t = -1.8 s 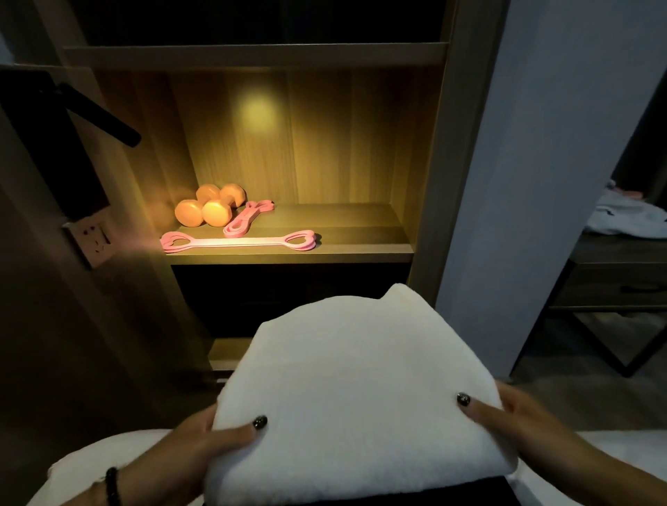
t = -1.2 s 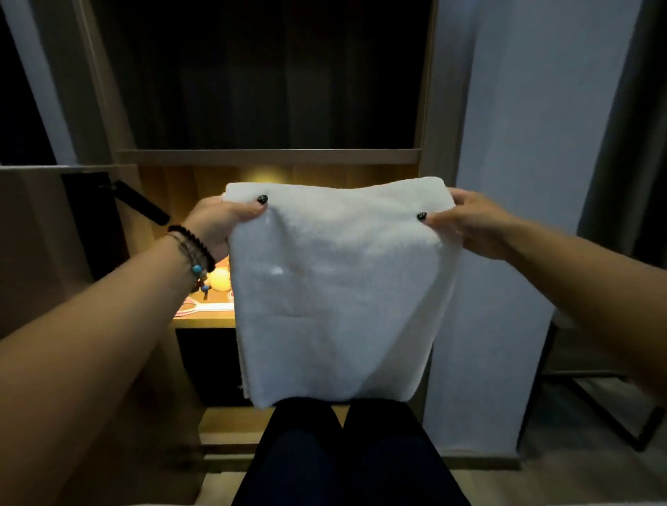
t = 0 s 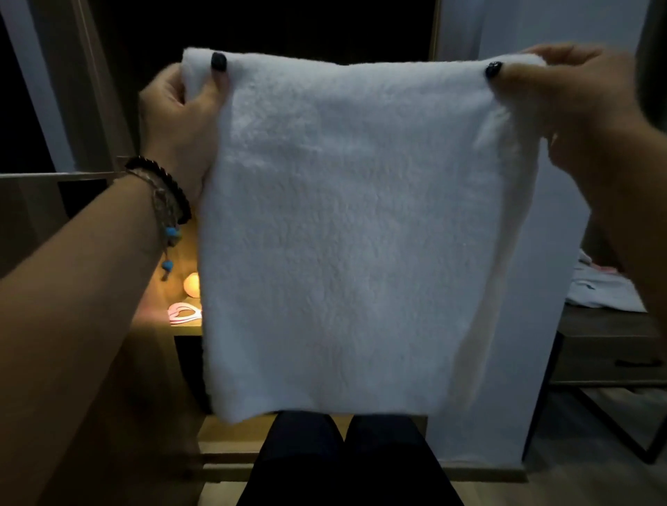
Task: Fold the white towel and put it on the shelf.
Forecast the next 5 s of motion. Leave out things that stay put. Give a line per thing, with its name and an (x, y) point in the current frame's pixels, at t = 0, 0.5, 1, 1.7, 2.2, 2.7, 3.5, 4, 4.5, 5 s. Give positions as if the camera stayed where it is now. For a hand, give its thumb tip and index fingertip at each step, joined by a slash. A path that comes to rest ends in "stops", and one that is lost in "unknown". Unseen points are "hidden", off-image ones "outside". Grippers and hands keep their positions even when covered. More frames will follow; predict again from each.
white towel with frayed edge: (360, 235) (344, 488) (347, 463) (369, 473) (352, 425) (295, 444) (340, 454) (343, 446) (333, 408) (340, 414)
left hand: (226, 56)/(221, 88) (292, 385)/(269, 407) (274, 358)/(264, 371) (364, 420)/(355, 385) (331, 393)/(348, 382) (249, 396)/(251, 403) (269, 393)/(258, 403) (276, 370)/(277, 376) (269, 354)/(267, 365) (333, 373)/(322, 348)
right hand: (492, 67)/(506, 60) (392, 379)/(412, 389) (404, 355)/(408, 361) (402, 405)/(408, 414) (335, 343)/(353, 337) (282, 366)/(304, 348) (364, 369)/(384, 366) (388, 365)/(391, 368) (381, 332)/(386, 334) (389, 388)/(393, 392)

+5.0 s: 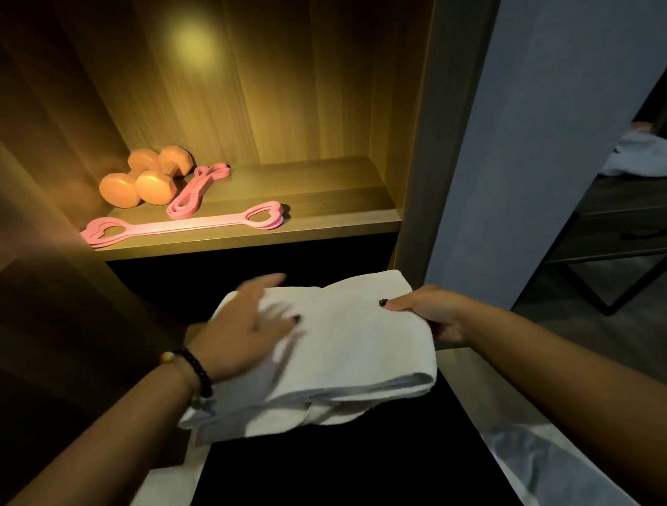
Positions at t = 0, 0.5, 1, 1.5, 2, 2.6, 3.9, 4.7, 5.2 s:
white towel with frayed edge: (323, 353) (297, 349) (315, 303) (323, 231) (288, 236) (327, 328) (309, 384) (314, 323) (341, 180)
left hand: (307, 315)/(291, 275) (362, 333)/(373, 322) (303, 228)/(313, 233) (316, 137)/(332, 149) (241, 125)/(240, 85) (233, 251)/(246, 253) (262, 324)/(285, 331) (275, 286)/(279, 276) (308, 159)/(316, 173)
right hand: (383, 311)/(387, 312) (420, 346)/(396, 319) (388, 315)/(364, 310) (339, 151)/(357, 118) (385, 232)/(376, 196) (385, 213)/(395, 195) (288, 296)/(305, 305) (336, 296)/(320, 301) (353, 156)/(367, 157)

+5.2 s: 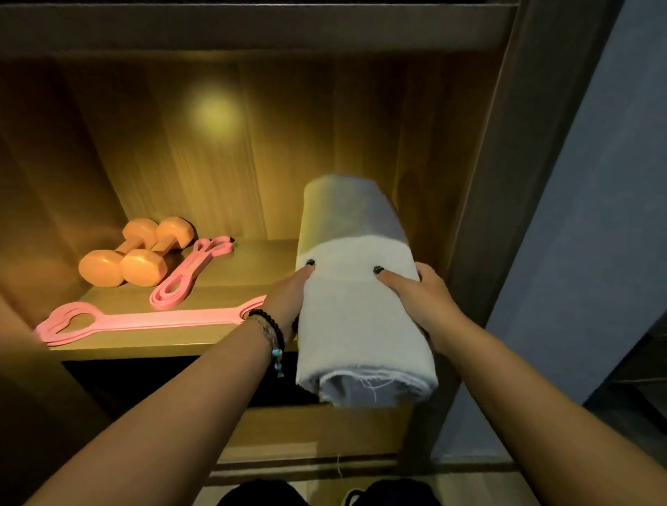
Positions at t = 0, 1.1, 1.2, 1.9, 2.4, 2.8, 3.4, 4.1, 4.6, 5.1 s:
white towel with frayed edge: (360, 292) (366, 287) (369, 288) (368, 273) (362, 283) (363, 274) (363, 260) (381, 268) (381, 268) hidden
left hand: (320, 264)/(328, 280) (343, 306)/(353, 315) (343, 306)/(354, 313) (342, 271)/(347, 274) (348, 274)/(333, 260) (355, 298)/(325, 257) (345, 293)/(331, 265) (431, 348)/(406, 243) (579, 326)/(593, 266) outside
right hand: (377, 269)/(392, 264) (351, 355)/(359, 294) (355, 377)/(358, 302) (363, 250)/(359, 243) (330, 236)/(341, 216) (354, 256)/(357, 235) (366, 280)/(368, 282) (497, 345)/(506, 259) (647, 335)/outside outside

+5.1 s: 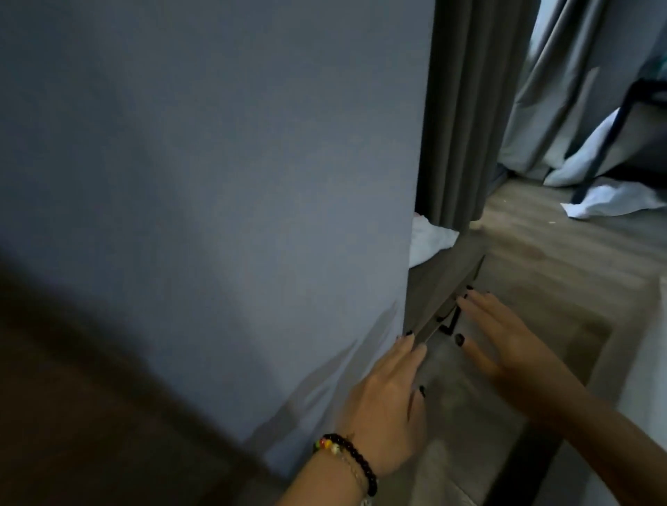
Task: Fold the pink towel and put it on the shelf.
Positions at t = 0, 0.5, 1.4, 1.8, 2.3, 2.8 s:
left hand: (424, 380)/(425, 331) (454, 298)/(452, 249) (500, 181)/(482, 165) (454, 160)/(436, 158) (399, 196)/(379, 198) (372, 201)/(337, 204)
right hand: (460, 340)/(460, 291) (508, 279)/(505, 238) (534, 172)/(531, 151) (475, 153)/(472, 141) (426, 174)/(416, 169) (398, 198)/(384, 191)

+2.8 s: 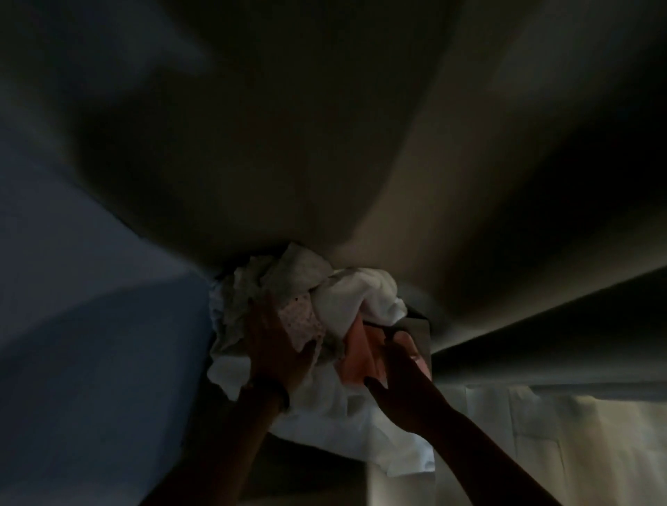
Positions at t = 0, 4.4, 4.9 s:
crumpled white towel: (333, 407) hidden outside
gray cloth: (266, 284) hidden outside

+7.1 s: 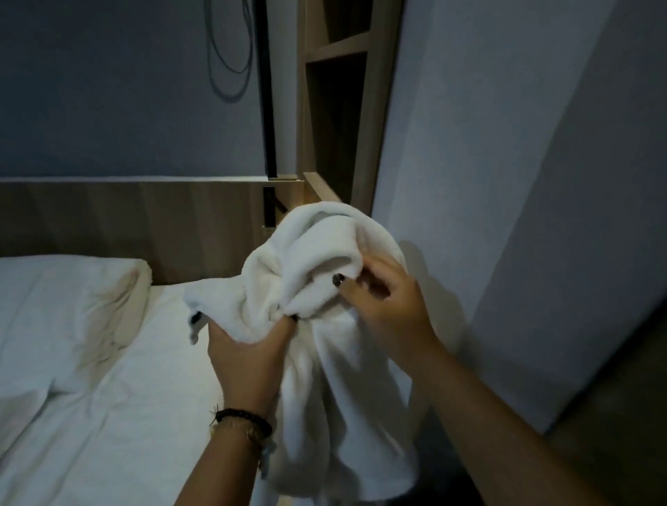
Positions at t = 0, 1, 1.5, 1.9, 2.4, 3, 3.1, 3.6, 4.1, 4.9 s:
crumpled white towel: (323, 334) (282, 264) (271, 233) (278, 216) (288, 221) (290, 241) (284, 253) (249, 262) (227, 236) (213, 287)
left hand: (288, 310)/(245, 289) (274, 250)/(247, 237) (270, 225)/(256, 208) (274, 213)/(266, 197) (288, 213)/(287, 203) (287, 237)/(293, 225) (279, 249)/(289, 237) (243, 250)/(260, 241) (222, 204)/(239, 205) (214, 260)/(223, 274)
right hand: (339, 281)/(339, 260) (303, 292)/(309, 258) (310, 238)/(312, 228) (301, 221)/(310, 214) (313, 228)/(309, 226) (305, 245)/(302, 245) (303, 255)/(296, 253) (272, 255)/(268, 249) (241, 207)/(240, 207) (235, 263)/(248, 262)

